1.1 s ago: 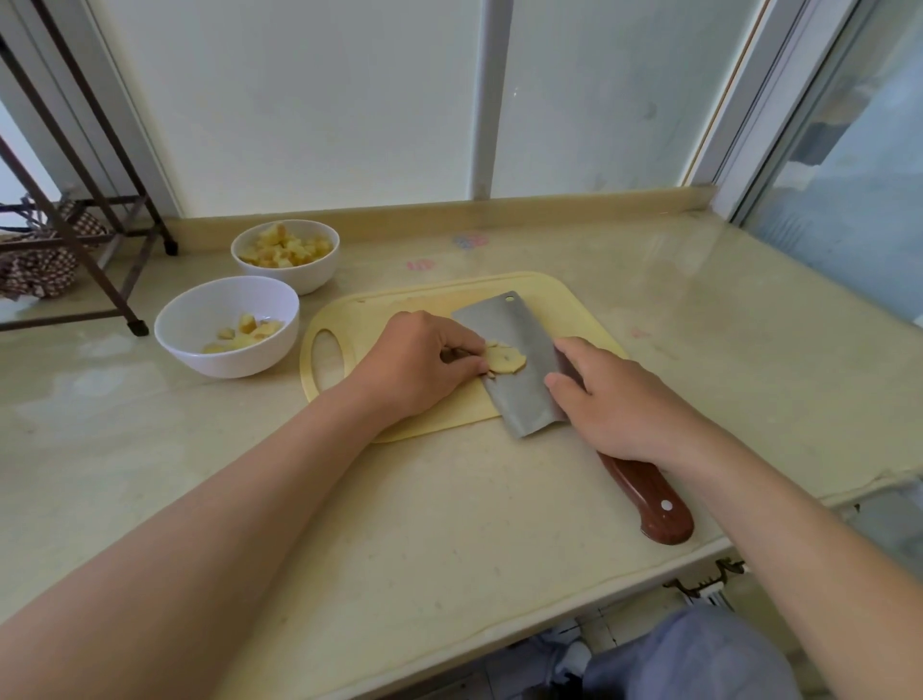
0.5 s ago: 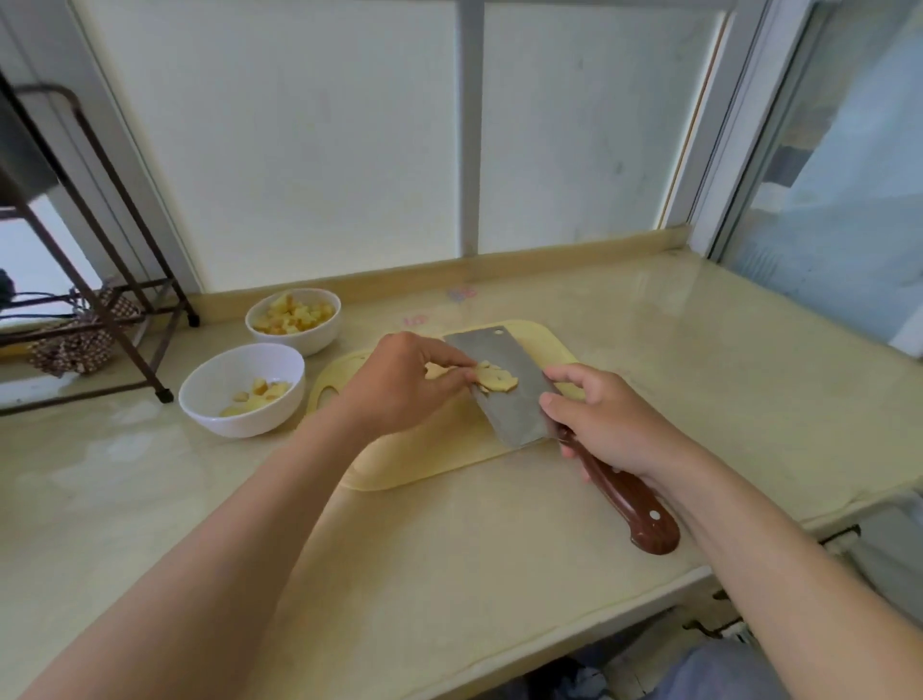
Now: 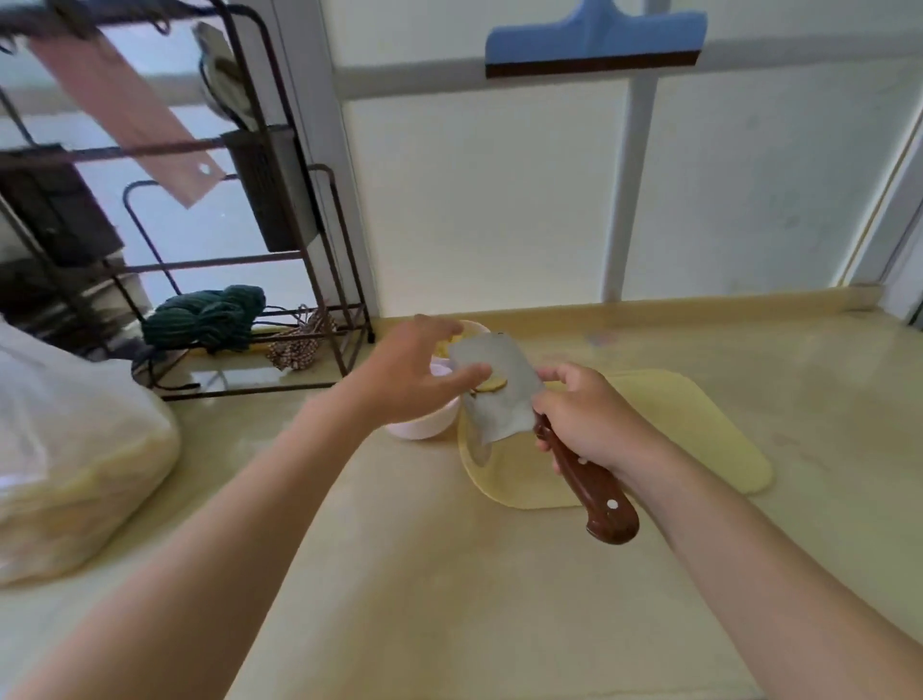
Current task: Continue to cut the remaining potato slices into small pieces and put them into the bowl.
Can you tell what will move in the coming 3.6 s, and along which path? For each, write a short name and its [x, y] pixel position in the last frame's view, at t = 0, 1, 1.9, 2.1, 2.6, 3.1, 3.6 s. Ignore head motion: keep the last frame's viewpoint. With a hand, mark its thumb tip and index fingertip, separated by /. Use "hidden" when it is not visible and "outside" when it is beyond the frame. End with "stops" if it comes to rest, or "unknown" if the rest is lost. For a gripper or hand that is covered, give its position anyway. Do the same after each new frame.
cleaver with brown handle: [522, 413] [502, 426] [508, 430] [518, 432] [597, 426] [677, 440] [677, 443]
left hand: [486, 367]/[462, 327] [430, 354]/[415, 341] [431, 350]/[415, 363] [403, 381]/[406, 362] [436, 348]/[443, 328] [555, 364]/[559, 347] [572, 378]/[575, 357]
right hand: [543, 402]/[520, 374] [516, 398]/[493, 372] [519, 403]/[493, 382] [532, 403]/[503, 378] [615, 406]/[585, 383] [696, 422]/[671, 398] [703, 413]/[697, 412]

